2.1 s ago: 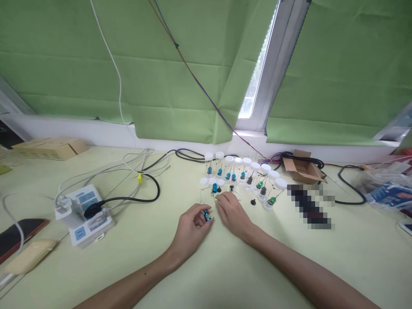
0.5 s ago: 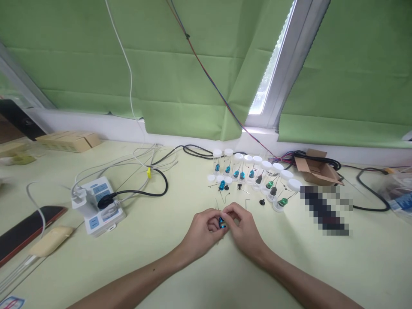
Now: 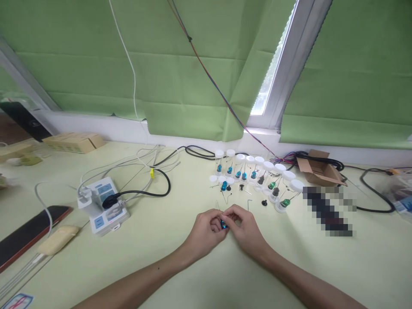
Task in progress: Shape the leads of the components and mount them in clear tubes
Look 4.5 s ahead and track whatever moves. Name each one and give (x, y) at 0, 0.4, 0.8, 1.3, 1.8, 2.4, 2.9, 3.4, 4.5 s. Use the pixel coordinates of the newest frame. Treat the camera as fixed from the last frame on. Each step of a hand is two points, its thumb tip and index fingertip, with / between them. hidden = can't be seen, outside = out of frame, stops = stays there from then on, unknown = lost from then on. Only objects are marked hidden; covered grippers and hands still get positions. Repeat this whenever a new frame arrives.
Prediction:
right hand: (224, 216)/(223, 221) (223, 215)/(222, 220) (223, 215)/(222, 219) (224, 214)/(222, 220) (224, 215)/(221, 220) (223, 217)/(221, 220) (223, 216)/(221, 220) (223, 216)/(220, 218) (248, 197)/(240, 192)

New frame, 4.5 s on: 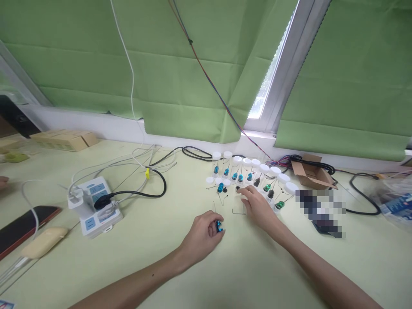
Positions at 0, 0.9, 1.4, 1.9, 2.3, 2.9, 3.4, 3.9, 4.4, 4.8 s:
thin L-shaped hex key: (238, 214) (231, 215) hidden hidden hidden (245, 207) stops
small silver metal tool: hidden hidden hidden (227, 210) (230, 214) (225, 215) (222, 216) stops
left hand: (223, 230)/(225, 225) (223, 231)/(226, 225) (224, 229)/(225, 224) (222, 229)/(225, 224) (222, 230)/(226, 224) (223, 228)/(226, 224) (222, 229)/(221, 231) stops
right hand: (244, 199)/(236, 194) (233, 215)/(235, 215) (243, 214)/(234, 217) (231, 210)/(227, 214) (235, 216)/(230, 215) (229, 218)/(225, 218) (228, 220)/(222, 221) (226, 220)/(219, 222) stops

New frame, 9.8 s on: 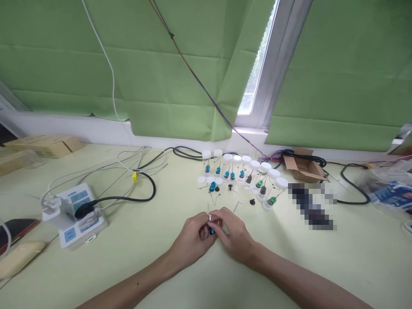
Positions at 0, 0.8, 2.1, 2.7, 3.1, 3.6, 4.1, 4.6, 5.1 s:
blue component with wire leads: (211, 230) (211, 231) (211, 231) (211, 231) (211, 231) (211, 231) (213, 232) (212, 228) (203, 216)
left hand: (213, 232)/(212, 235) (212, 232)/(213, 235) (213, 232)/(214, 235) (212, 232)/(210, 235) (211, 232)/(207, 236) (212, 232)/(206, 235) (212, 233)/(207, 238) (215, 230)/(217, 229) (210, 218)/(209, 212)
right hand: (214, 224)/(208, 220) (214, 224)/(208, 221) (214, 224)/(208, 224) (214, 224)/(207, 225) (214, 224)/(207, 227) (213, 224)/(206, 228) (215, 224)/(208, 230) (218, 223)/(212, 227) (217, 217)/(214, 218)

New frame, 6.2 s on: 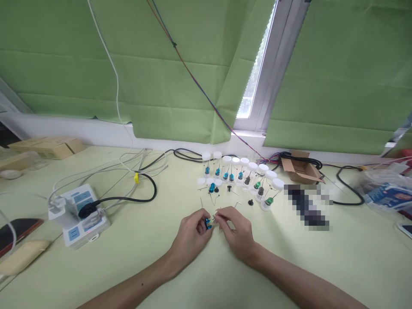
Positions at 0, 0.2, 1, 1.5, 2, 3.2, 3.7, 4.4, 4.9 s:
left hand: (211, 225)/(211, 225) (210, 227)/(211, 228) (210, 228)/(212, 229) (211, 228)/(212, 230) (210, 228)/(211, 231) (208, 230)/(206, 235) (208, 230)/(208, 234) stops
right hand: (221, 217)/(215, 217) (220, 219)/(214, 221) (217, 221)/(210, 223) (217, 221)/(211, 224) (217, 223)/(211, 226) (217, 229)/(205, 226) (217, 226)/(206, 222) (216, 226)/(206, 222) (219, 223)/(207, 222)

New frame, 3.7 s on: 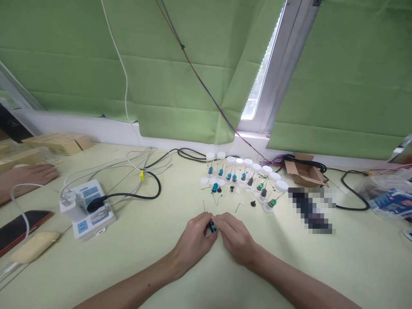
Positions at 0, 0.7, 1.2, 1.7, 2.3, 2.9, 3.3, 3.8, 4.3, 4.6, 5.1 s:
right hand: (220, 225)/(209, 220) (219, 225)/(210, 220) (221, 222)/(210, 220) (218, 227)/(210, 221) (216, 228)/(211, 229) (217, 230)/(211, 233) (216, 229)/(212, 233) (218, 227)/(210, 229) (213, 232)/(209, 231) stops

